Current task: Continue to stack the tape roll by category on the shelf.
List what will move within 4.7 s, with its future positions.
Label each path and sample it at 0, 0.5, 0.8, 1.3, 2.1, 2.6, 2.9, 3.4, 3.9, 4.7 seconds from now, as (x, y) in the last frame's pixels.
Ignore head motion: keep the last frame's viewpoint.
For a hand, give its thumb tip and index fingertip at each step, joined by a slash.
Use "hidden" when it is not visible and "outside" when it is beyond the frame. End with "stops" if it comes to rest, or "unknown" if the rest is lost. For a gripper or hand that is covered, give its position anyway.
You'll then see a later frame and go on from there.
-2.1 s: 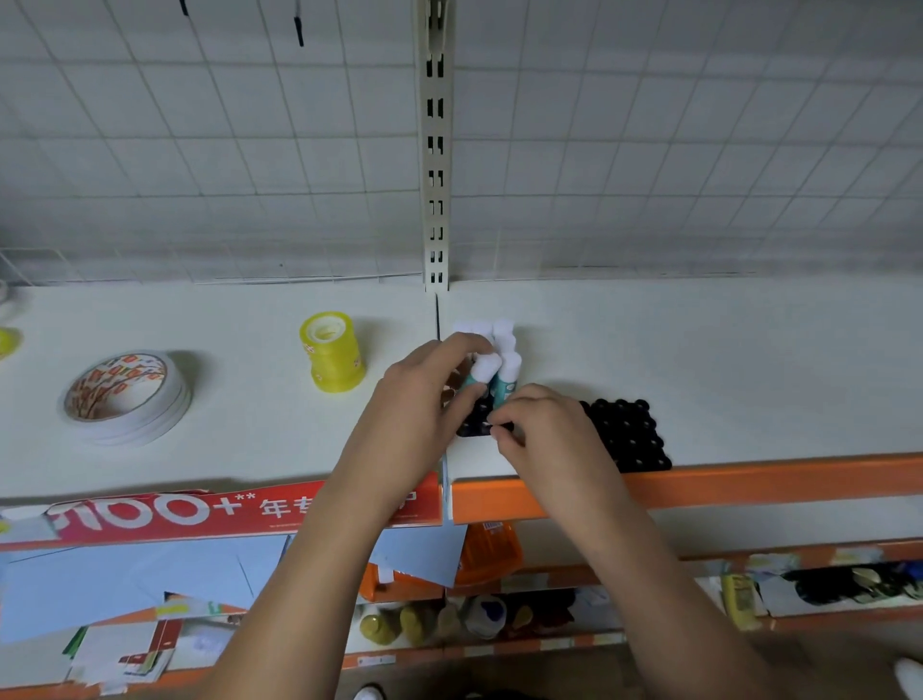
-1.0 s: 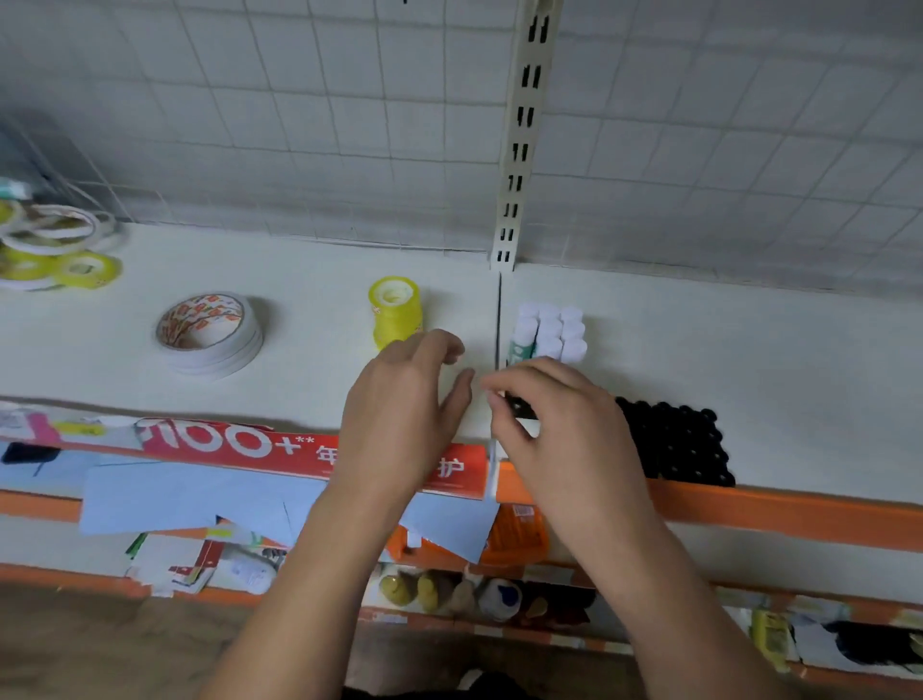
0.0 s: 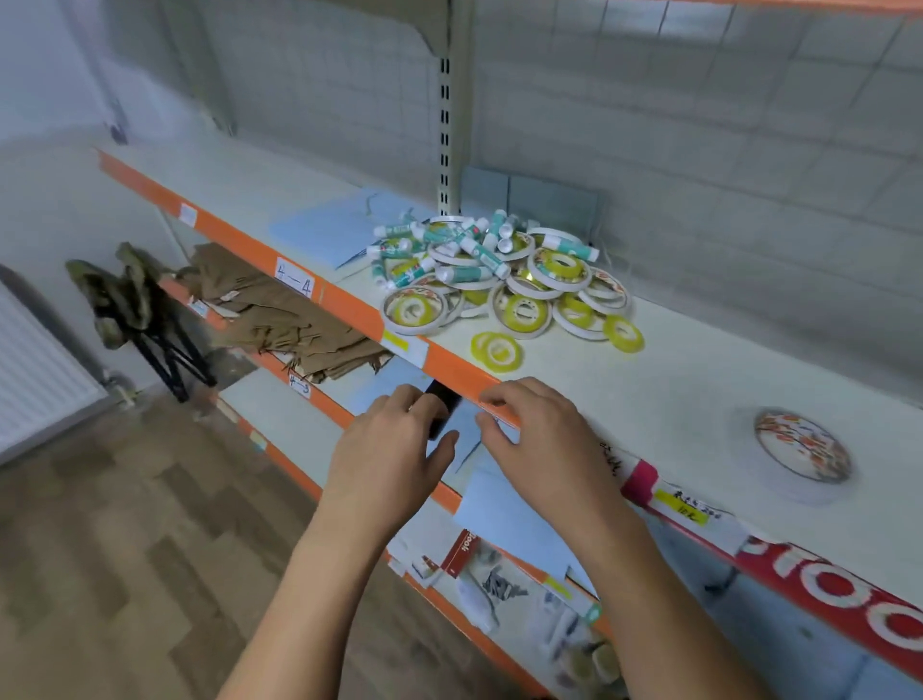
small yellow tape roll: (487, 346) (487, 346) (487, 346) (512, 352) outside outside outside outside outside outside
small yellow tape roll: (502, 354) (502, 354) (501, 352) (567, 357) outside outside outside outside outside outside
left hand: (457, 427)/(443, 412) (474, 363)/(479, 346) (460, 344)/(466, 332) (513, 366)/(519, 337) outside outside outside outside outside outside
right hand: (483, 409)/(481, 393) (511, 361)/(512, 343) (481, 355)/(503, 327) (549, 364)/(561, 330) outside outside outside outside outside outside

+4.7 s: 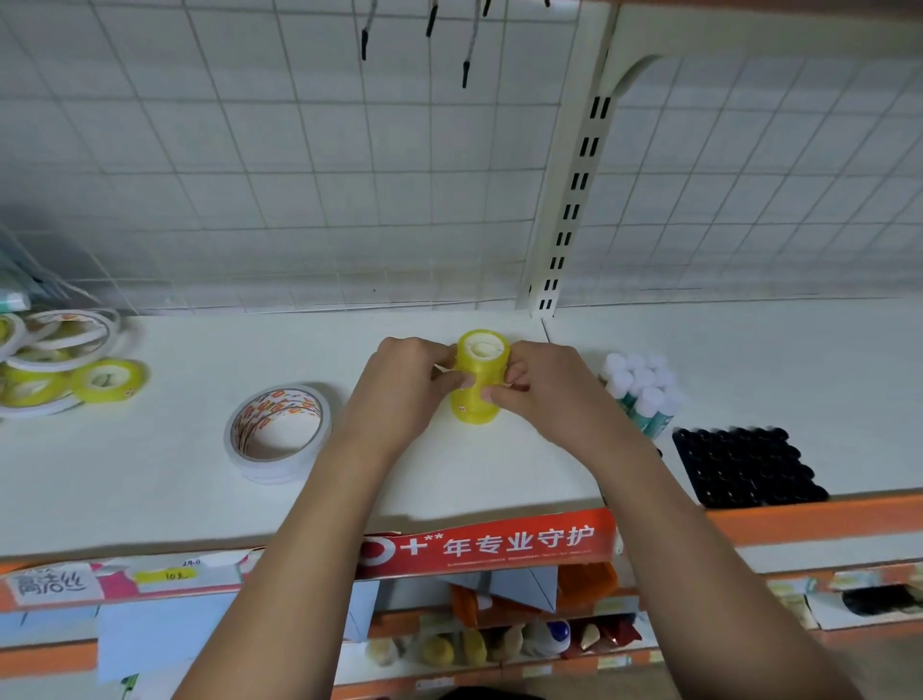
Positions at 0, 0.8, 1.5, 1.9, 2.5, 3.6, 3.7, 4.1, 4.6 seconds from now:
small yellow tape roll: outside outside outside outside outside (42, 348) (46, 356) (97, 362) (320, 339)
small yellow tape roll: (108, 380) (108, 380) (108, 380) (104, 377) (97, 373) (76, 390) (87, 395) (153, 384) (402, 340)
left hand: (464, 375)/(459, 378) (301, 441)/(295, 426) outside outside outside (0, 355)/outside (12, 356)/(0, 351) (85, 363)/(94, 335) (335, 340)/(341, 317)
right hand: (481, 390)/(502, 377) (341, 447)/(339, 452) outside outside (55, 404)/(89, 356) (39, 414)/(53, 363) (50, 417)/(66, 368) (123, 406)/(136, 354) (375, 362)/(385, 311)

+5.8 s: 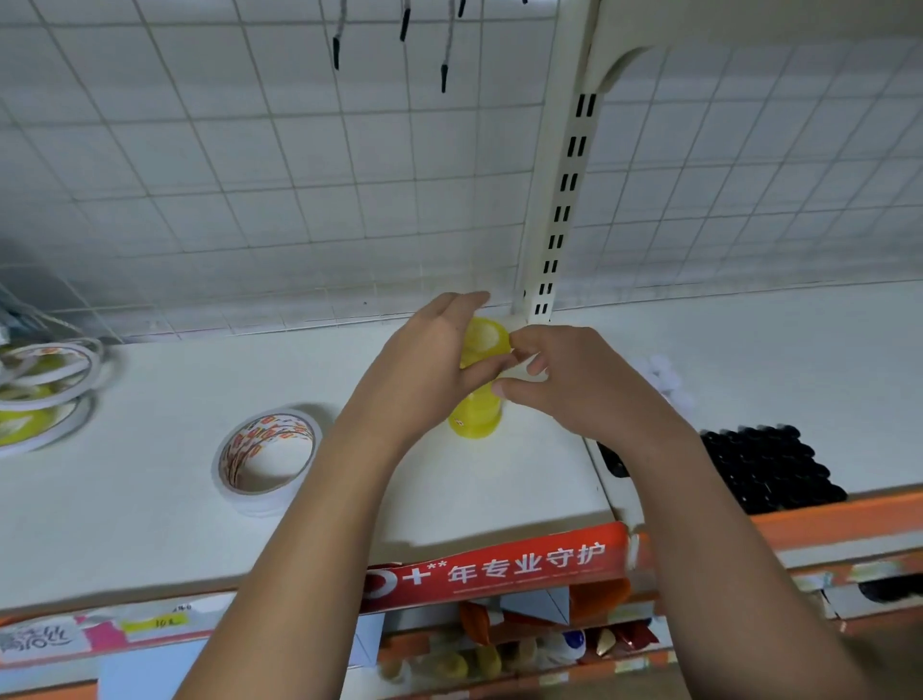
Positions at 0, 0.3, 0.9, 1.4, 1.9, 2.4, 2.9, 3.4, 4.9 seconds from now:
thin white tape roll: outside outside outside outside outside outside outside outside (143, 450)
thin white tape roll: (43, 372) (43, 372) (43, 372) (43, 372) (43, 372) (43, 372) (43, 372) (20, 379) (273, 428)
left hand: (512, 358)/(486, 292) (480, 373)/(459, 353) (480, 374)/(458, 359) (334, 407)/(319, 390) outside outside outside outside (174, 469)/(169, 416)
right hand: (489, 383)/(501, 361) (490, 380)/(499, 364) (489, 381)/(502, 365) (358, 416)/(352, 419) outside outside outside outside (210, 466)/(254, 385)

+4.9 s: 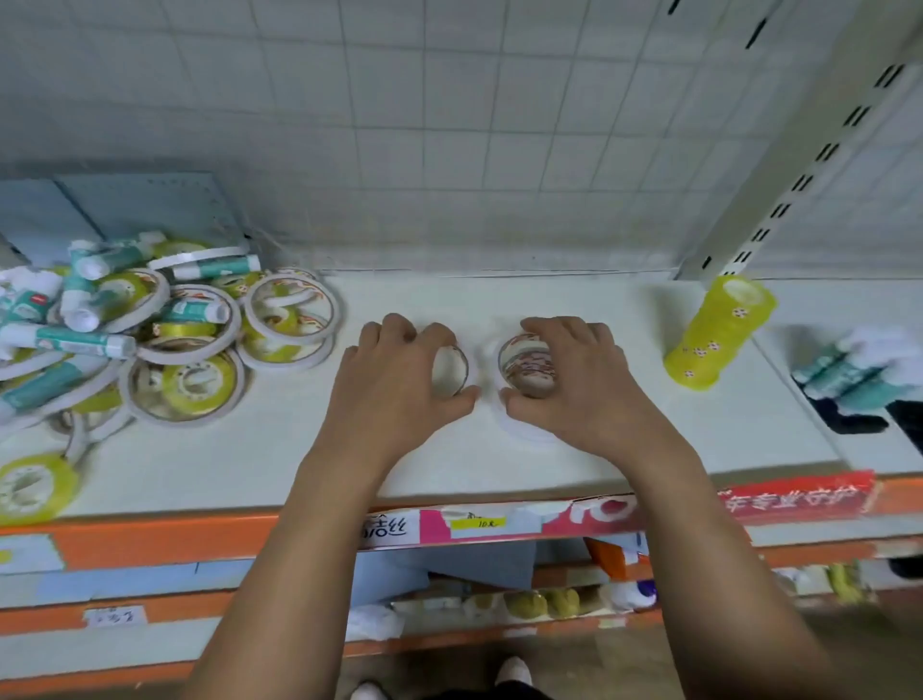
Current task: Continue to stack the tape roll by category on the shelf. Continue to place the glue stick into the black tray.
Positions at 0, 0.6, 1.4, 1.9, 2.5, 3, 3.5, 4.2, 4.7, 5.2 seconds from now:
thin white tape roll: (437, 372) (552, 362) (551, 377) (555, 375) (557, 361) stops
thin white tape roll: (535, 364) (552, 393) (553, 394) (556, 390) (559, 375) hidden hidden hidden hidden hidden
green and white glue stick: (69, 341) (69, 341) (69, 341) (69, 341) (69, 341) (69, 341) (69, 341) (72, 344) (119, 329) (364, 347)
green and white glue stick: (64, 282) (64, 282) (64, 282) (64, 282) (64, 282) (64, 282) (64, 282) (64, 282) (190, 306) (450, 341)
left hand: (477, 391)/(449, 343) (588, 387)/(560, 333) (553, 433)/(514, 362) (557, 430)/(522, 365) (530, 424)/(488, 349) (330, 408)/(296, 394) (116, 383)/(105, 373) (2, 355)/(22, 336) (81, 336)/(94, 302) (350, 348)/(358, 332)
right hand: (501, 392)/(522, 322) (556, 435)/(561, 350) (559, 438)/(563, 377) (559, 442)/(568, 372) (560, 408)/(584, 302) (348, 393)/(345, 369) (174, 364)/(167, 368) (55, 313)/(81, 297) (163, 329)/(169, 292) (445, 361)/(447, 331)

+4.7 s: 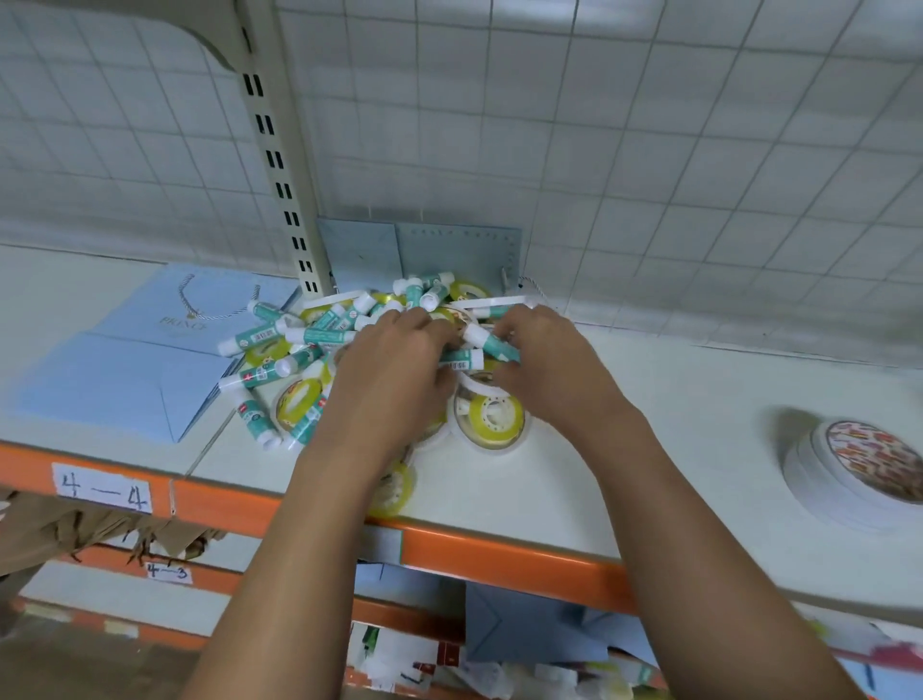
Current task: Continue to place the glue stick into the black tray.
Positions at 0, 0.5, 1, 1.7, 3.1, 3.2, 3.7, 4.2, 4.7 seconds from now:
green and white glue stick: (456, 358) (687, 413) outside outside outside outside outside outside outside
green and white glue stick: (493, 343) (771, 421) outside outside outside outside outside stops
left hand: (447, 362)/(454, 334) (692, 414)/(694, 399) outside outside outside outside outside outside outside
right hand: (490, 363)/(494, 331) (779, 442)/(783, 412) outside outside outside outside outside outside outside

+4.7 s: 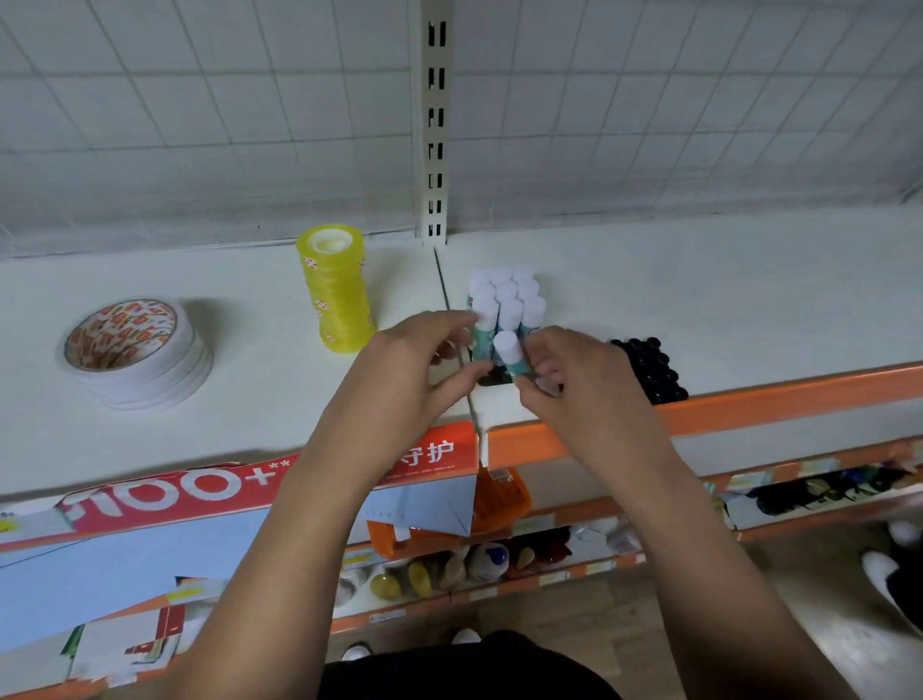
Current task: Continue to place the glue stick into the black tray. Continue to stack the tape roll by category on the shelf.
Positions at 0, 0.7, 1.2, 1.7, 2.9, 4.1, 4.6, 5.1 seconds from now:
green and white glue stick: (513, 358) (532, 342) (533, 341) hidden hidden hidden hidden hidden
green and white glue stick: hidden hidden hidden hidden outside outside outside (149, 358)
green and white glue stick: hidden hidden hidden hidden outside outside outside (183, 374)
left hand: (486, 367)/(481, 324) (510, 384)/(516, 386) (518, 387)/(525, 377) (348, 388)/(343, 378) outside outside outside (149, 366)/(187, 331)
right hand: (518, 378)/(519, 359) (526, 364)/(540, 353) (531, 362)/(539, 346) (368, 349)/(363, 339) outside outside outside (246, 387)/(269, 341)

